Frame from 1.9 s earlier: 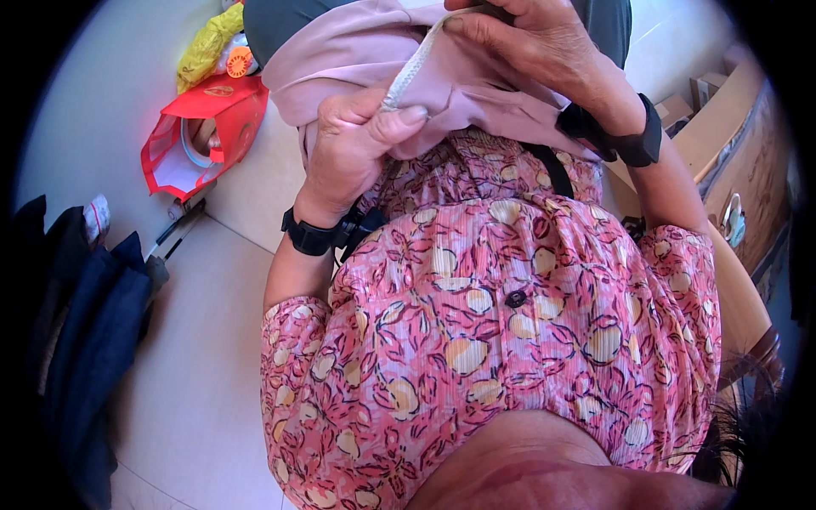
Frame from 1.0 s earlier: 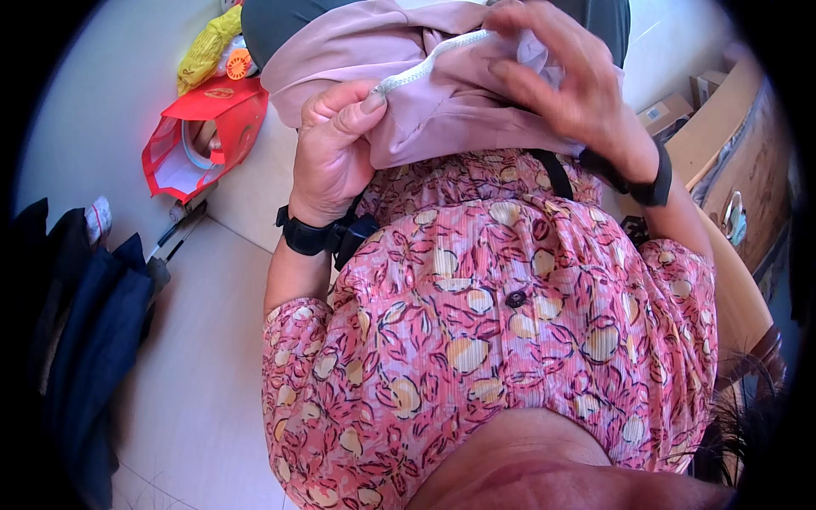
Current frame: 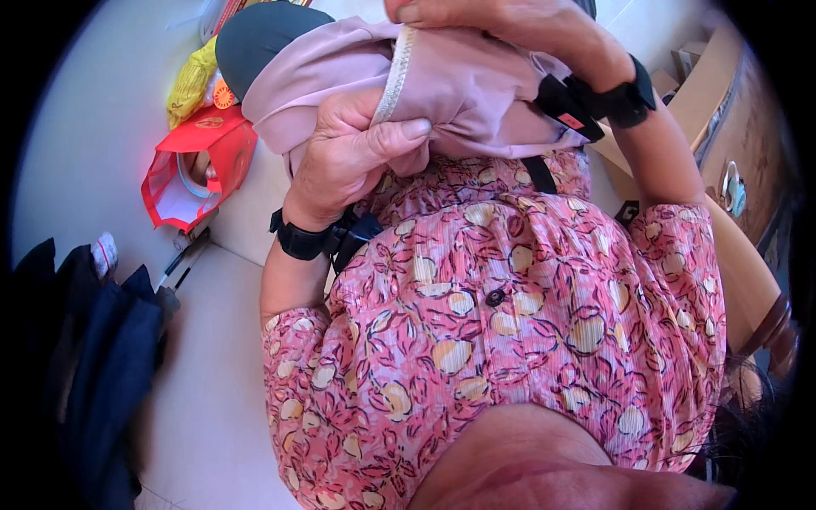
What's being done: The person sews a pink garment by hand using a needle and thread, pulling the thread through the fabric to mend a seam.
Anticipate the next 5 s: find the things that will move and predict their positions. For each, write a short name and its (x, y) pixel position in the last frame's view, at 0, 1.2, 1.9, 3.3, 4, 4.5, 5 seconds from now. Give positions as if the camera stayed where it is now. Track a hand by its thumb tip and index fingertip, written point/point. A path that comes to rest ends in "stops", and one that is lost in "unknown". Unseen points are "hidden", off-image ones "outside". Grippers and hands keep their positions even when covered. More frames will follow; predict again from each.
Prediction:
pink garment with white trim: (414, 89) hidden outside (320, 46) (347, 13) (319, 3) (336, 26)

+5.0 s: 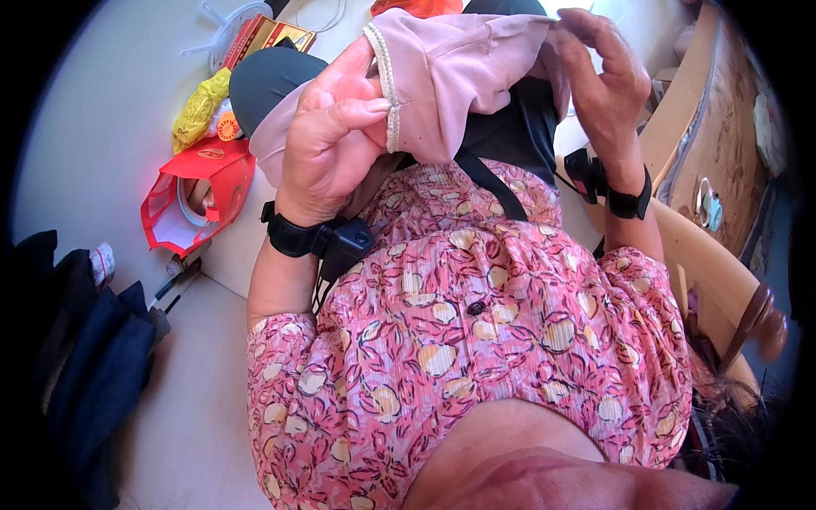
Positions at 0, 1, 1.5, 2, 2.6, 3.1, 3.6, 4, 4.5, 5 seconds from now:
pink garment with white trim: (444, 76) (440, 104) (400, 53) (396, 92) (382, 103) (382, 103) (382, 103) (383, 109) (396, 99) (396, 94)
left hand: (388, 100)/(409, 31) (405, 100)/(431, 76) (161, 107)/(147, 92) (324, 161)/(324, 135) (367, 193)/(310, 145) (254, 320)/(255, 330) (165, 335)/(168, 339) (234, 284)/(241, 279) (365, 114)/(361, 111) (376, 115)/(370, 104)
right hand: (563, 33)/(561, 13) (475, 43)/(463, 48) (641, 64)/(642, 23) (482, 115)/(472, 94) (450, 93)/(419, 72) unknown

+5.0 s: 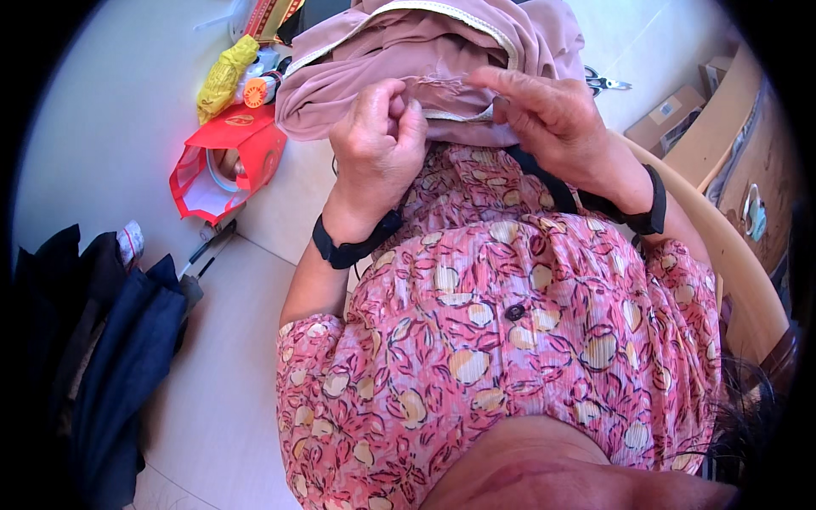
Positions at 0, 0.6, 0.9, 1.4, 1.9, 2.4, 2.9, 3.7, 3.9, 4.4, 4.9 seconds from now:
pink garment with white trim: (427, 66) (424, 68) (422, 74) (416, 88) (409, 90) (420, 94) (416, 96) (433, 81) (434, 78) (431, 75) (427, 87)
sewing needle with thread: hidden (455, 85) (435, 130) (464, 128) (447, 123) (432, 119) (426, 120) (433, 115) (435, 114) (439, 110) hidden
left hand: (414, 106)/(405, 91) (418, 130)/(419, 151) (391, 136)/(409, 136) (371, 163)/(375, 129) (365, 172)/(363, 147) (367, 170)/(358, 131) (364, 175)/(354, 129) (378, 124)/(370, 105) (397, 126)/(395, 102) (404, 145)/(408, 129) (406, 148)/(417, 138)
right hand: (504, 108)/(492, 93) (470, 125)/(475, 118) (468, 169)/(471, 161) (485, 130)/(481, 120) (482, 113)/(467, 88) (450, 156)/(441, 150) (438, 176)/(431, 153) (447, 121)/(442, 110) (449, 124)/(440, 111) (466, 141)/(452, 131) (453, 121)/(450, 111)

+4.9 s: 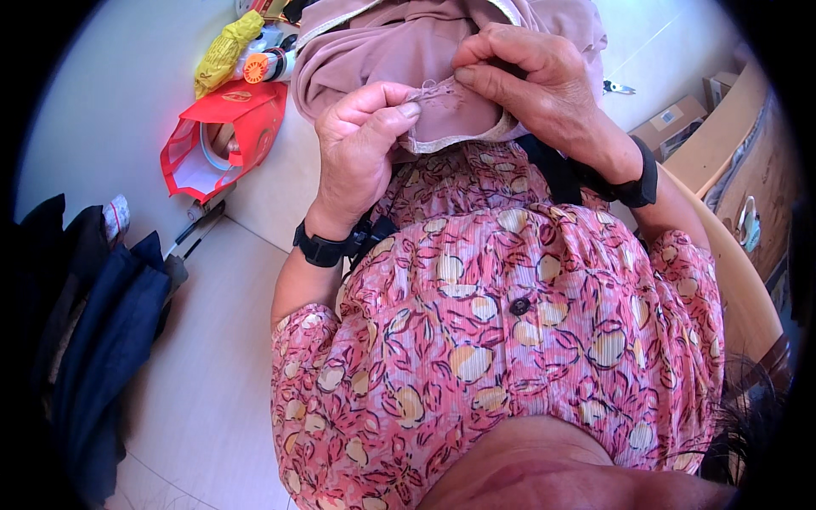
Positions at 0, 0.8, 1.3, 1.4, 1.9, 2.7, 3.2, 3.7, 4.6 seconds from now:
pink garment with white trim: (431, 66) (430, 52) (421, 71) (422, 76) (453, 68) (454, 60) (459, 58) (463, 63) (437, 70)
sewing needle with thread: hidden hidden (451, 85) (450, 95) (464, 92) (473, 76) (482, 71) (483, 77) (468, 107)
left hand: (408, 106)/(422, 96) (399, 107)/(383, 86) (373, 117)/(374, 104) (376, 125)/(377, 110) (409, 131)/(414, 120) (430, 130)/(439, 123) (427, 123)/(441, 122) (427, 129)/(442, 130) (416, 141)/(424, 127)
right hand: (466, 75)/(462, 65) (479, 64)/(472, 53) (477, 127)/(461, 108) (479, 136)/(464, 117) (481, 122)/(473, 108) (484, 111)/(483, 97) (488, 115)/(487, 86) (491, 117)/(483, 90) (478, 135)/(473, 120)

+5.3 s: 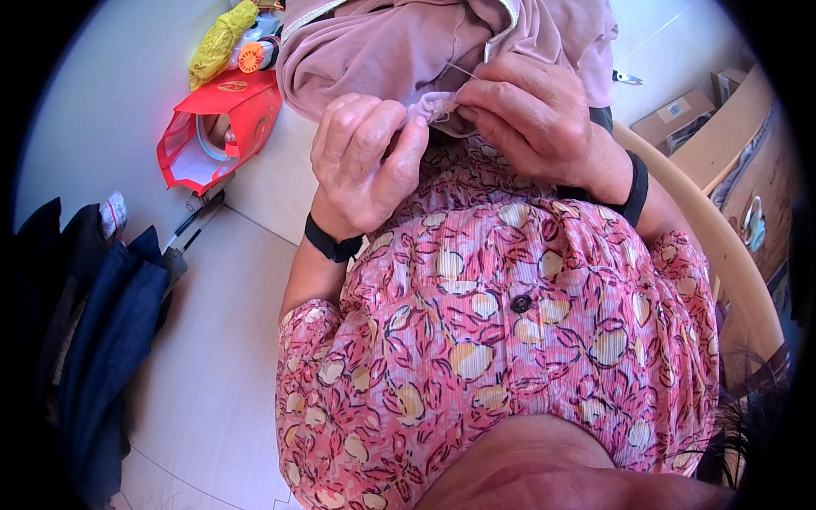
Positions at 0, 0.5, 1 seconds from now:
sewing needle with thread: (462, 71) (454, 108) (462, 64)
left hand: (411, 136)/(421, 119) (412, 122)/(414, 114) (433, 120)/(432, 106)
right hand: (478, 107)/(472, 97) (465, 141)/(460, 130) (473, 105)/(471, 89)

